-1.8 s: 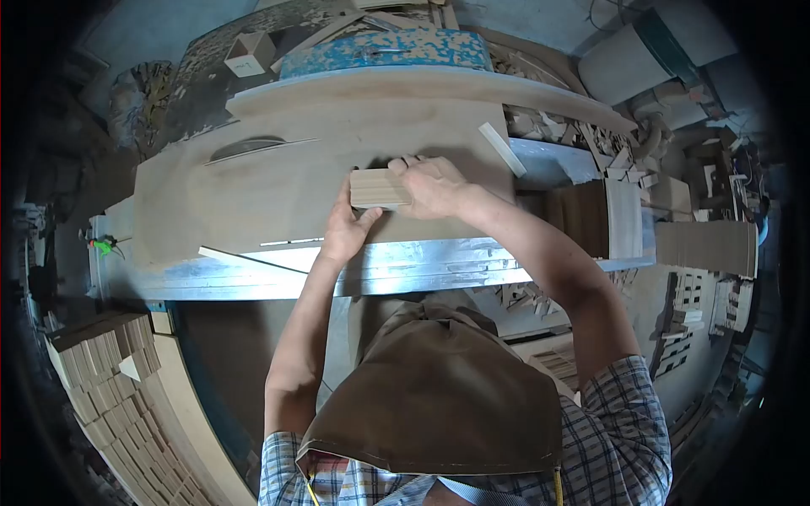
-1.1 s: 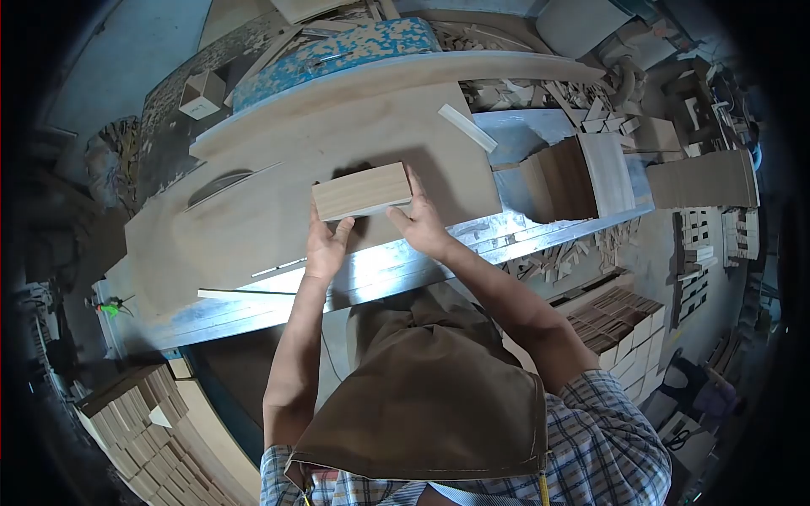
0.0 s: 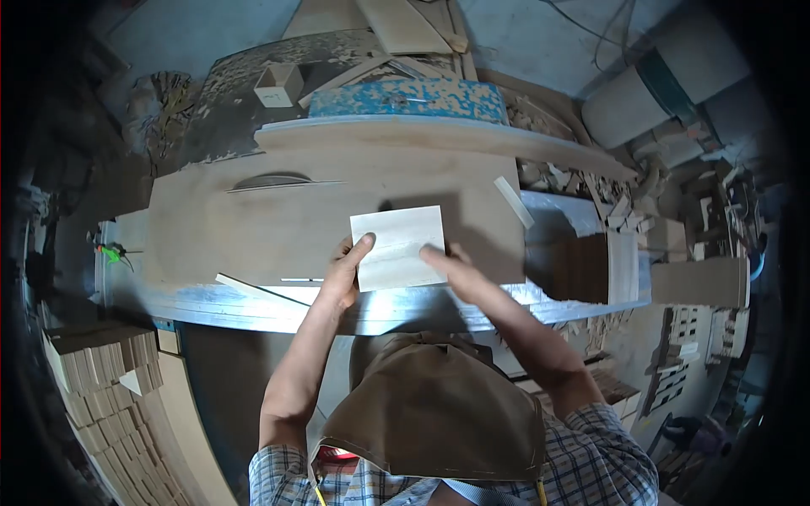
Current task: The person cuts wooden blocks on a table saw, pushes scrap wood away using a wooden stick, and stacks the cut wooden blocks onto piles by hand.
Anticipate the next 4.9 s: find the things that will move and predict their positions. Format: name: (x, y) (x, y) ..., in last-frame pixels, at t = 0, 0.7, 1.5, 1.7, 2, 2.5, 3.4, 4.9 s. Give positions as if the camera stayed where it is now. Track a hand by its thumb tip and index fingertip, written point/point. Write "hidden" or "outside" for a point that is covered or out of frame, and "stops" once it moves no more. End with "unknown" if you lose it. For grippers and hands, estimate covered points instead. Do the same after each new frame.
stack of thin wooden boards: (397, 248) (370, 168) (368, 158) (365, 159) (362, 160) (335, 161) (290, 164) (160, 203)
left hand: (370, 235)/(375, 232) (361, 180)/(368, 200) (363, 166)/(365, 178) (362, 168)/(358, 183) (369, 174)/(355, 185) (354, 178)/(323, 190) (310, 182)/(289, 192) (211, 283)/(208, 281)
right hand: (423, 248)/(423, 236) (381, 169)/(390, 172) (392, 159)/(401, 168) (409, 155)/(405, 142) (395, 151)/(372, 144) (365, 148)/(342, 144) (319, 149)/(297, 148) (180, 183)/(170, 189)

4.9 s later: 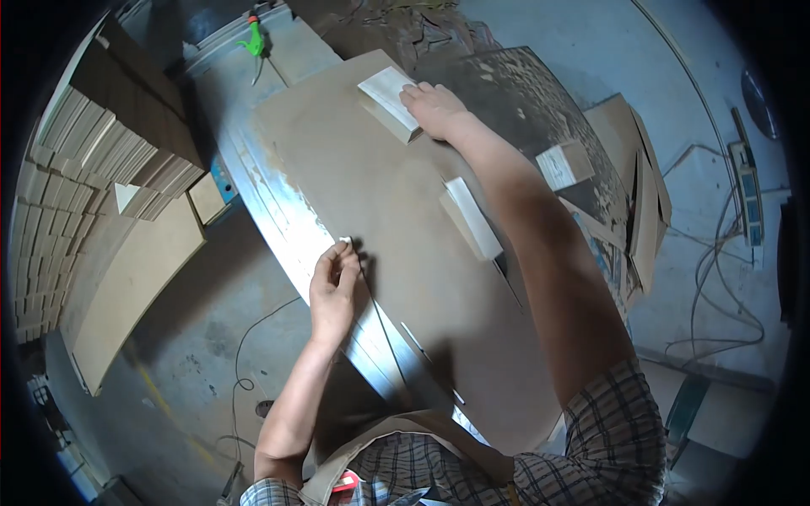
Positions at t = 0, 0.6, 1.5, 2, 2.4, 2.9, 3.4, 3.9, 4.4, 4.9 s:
stack of thin wooden boards: (392, 100) (304, 160) (121, 259) (100, 184) (107, 177) (114, 189) stops
long thin wooden stick: (380, 323) (380, 323) (380, 323) (380, 323) (379, 314) (379, 374) (431, 330) (469, 373) (474, 406) (541, 436)
bundle of narrow wood offcuts: (471, 219) (471, 219) (471, 219) (471, 219) (471, 219) (471, 219) (471, 219) (555, 362) (581, 427) hidden
left hand: (353, 261)/(344, 244) (308, 176)/(300, 190) (122, 275)/(134, 266) (101, 182)/(112, 182) (108, 176)/(120, 180) (181, 298)/(187, 303) (316, 382)/(321, 373) (322, 359)/(328, 353) (346, 375)/(353, 371) (336, 368)/(341, 365)
right hand: (425, 111)/(406, 96) (314, 159)/(328, 152) (345, 316)/(365, 285) (360, 327)/(366, 301) (371, 325)/(375, 302) (377, 402)/(377, 393) (445, 335)/(438, 338) (497, 375)/(482, 371) (491, 425)/(488, 421) (560, 435)/(554, 435)

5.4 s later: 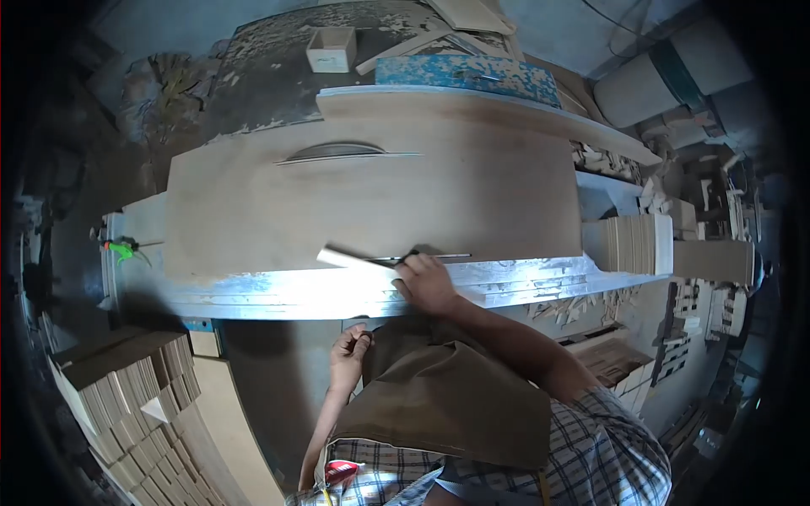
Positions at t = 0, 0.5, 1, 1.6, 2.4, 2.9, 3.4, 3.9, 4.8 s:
stack of thin wooden boards: (661, 244) (661, 244) (655, 241) (654, 245) (563, 236) (490, 207) (487, 207) (484, 208) (492, 214)
left hand: (365, 337)/(365, 328) (420, 315)/(422, 304) (651, 260)/(628, 250) (659, 258)/(639, 249) (569, 257)/(556, 246) (484, 234)/(448, 197) (481, 232)/(458, 196) (476, 230)/(452, 197) (484, 204)/(471, 197)
right hand: (399, 282)/(402, 273) (485, 275)/(491, 259) (668, 248)/(661, 253) (669, 253)/(663, 259) (586, 234)/(572, 226) (515, 226)/(509, 190) (529, 232)/(545, 188) (512, 229)/(531, 193) (521, 214)/(512, 208)

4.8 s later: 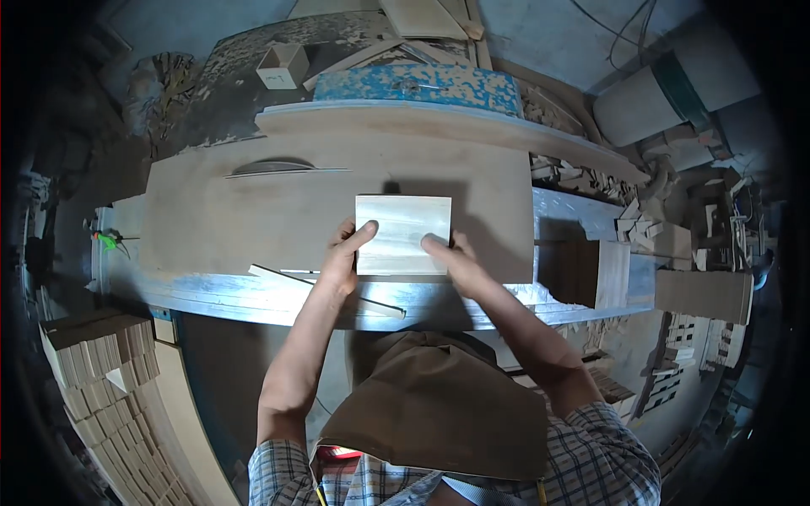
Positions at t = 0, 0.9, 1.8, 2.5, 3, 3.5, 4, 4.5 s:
stack of thin wooden boards: (402, 234) (366, 153) (363, 147) (358, 146) (333, 147) (304, 150) (292, 151) (266, 151)
left hand: (373, 224)/(375, 215) (355, 166)/(365, 181) (362, 160)/(367, 177) (386, 162)/(345, 176) (356, 169)/(327, 172) (324, 169)/(296, 177) (317, 170)/(293, 177) (279, 174)/(269, 181)
right hand: (426, 236)/(431, 227) (379, 159)/(397, 160) (376, 151)/(392, 154) (408, 145)/(384, 132) (366, 135)/(344, 129) (338, 135)/(313, 132) (323, 136)/(300, 132) (296, 138)/(273, 137)

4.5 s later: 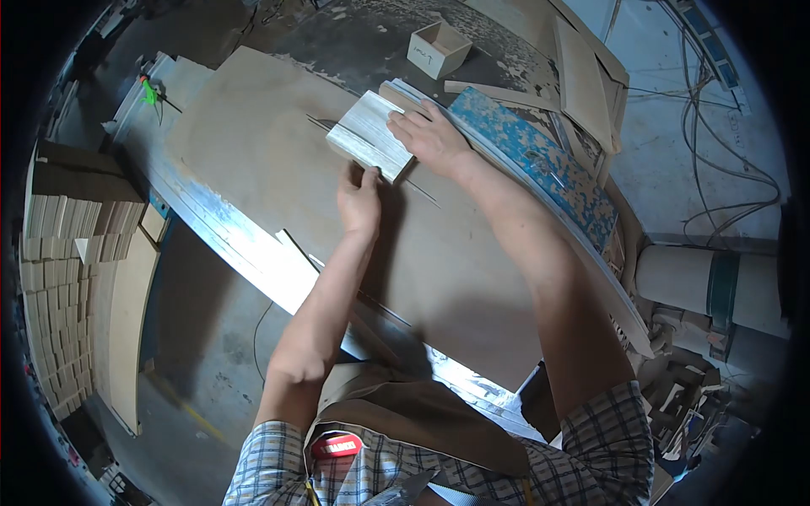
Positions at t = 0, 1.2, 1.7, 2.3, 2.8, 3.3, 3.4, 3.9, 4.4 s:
stack of thin wooden boards: (377, 133) (197, 126) (191, 177) (100, 298) (53, 262) (66, 251) stops
long thin wooden stick: (313, 269) (313, 269) (313, 269) (313, 269) (313, 269) (313, 269) (313, 269) (327, 280) (297, 219)
left hand: (374, 166)/(355, 160) (199, 184)/(204, 187) (204, 186)/(212, 199) (121, 315)/(128, 305) (66, 259)/(74, 252) (67, 252)/(77, 251) (67, 260)/(79, 254) (210, 305)/(214, 298) (223, 299)/(227, 292)
right hand: (413, 139)/(391, 121) (230, 122)/(219, 120) (201, 175)/(216, 171) (170, 276)/(174, 272) (231, 294)/(235, 291) (318, 301)/(330, 273) (336, 308)/(352, 285) (345, 301)/(346, 290) (296, 219)/(302, 223)

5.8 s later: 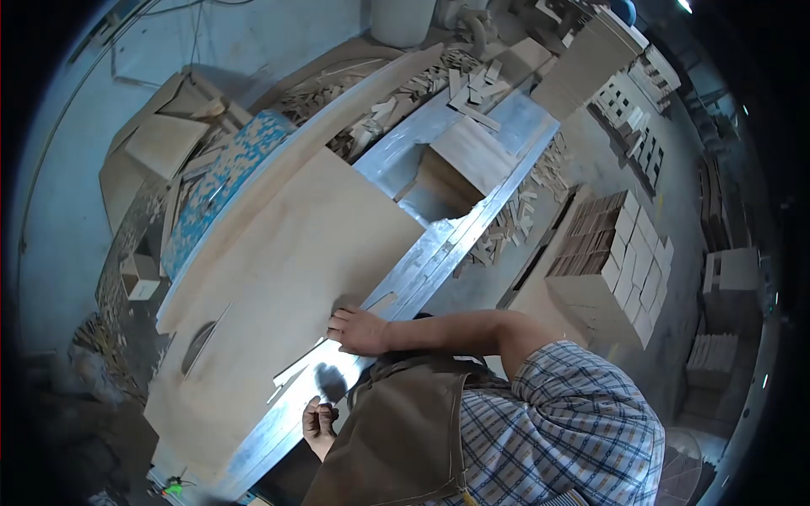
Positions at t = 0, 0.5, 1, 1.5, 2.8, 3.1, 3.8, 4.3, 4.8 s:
stack of thin wooden boards: (473, 156) (463, 159) (461, 161) (411, 209) (288, 284) (286, 282) (278, 282) (266, 276) (239, 265)
long thin wooden stick: (332, 342) (310, 349) stops
left hand: (322, 408)/(318, 401) (441, 203)/(431, 212) (466, 177)/(451, 195) (408, 232)/(392, 228) (294, 307)/(253, 306) (293, 307)/(259, 307) (276, 311)/(247, 308) (238, 299)/(244, 300) (231, 285)/(257, 290)
right hand: (343, 347)/(335, 338) (480, 147)/(488, 150) (482, 147)/(494, 153) (440, 197)/(447, 185) (313, 285)/(298, 240) (311, 280)/(296, 240) (298, 274)/(283, 237) (266, 272)/(268, 271) (239, 263)/(252, 251)

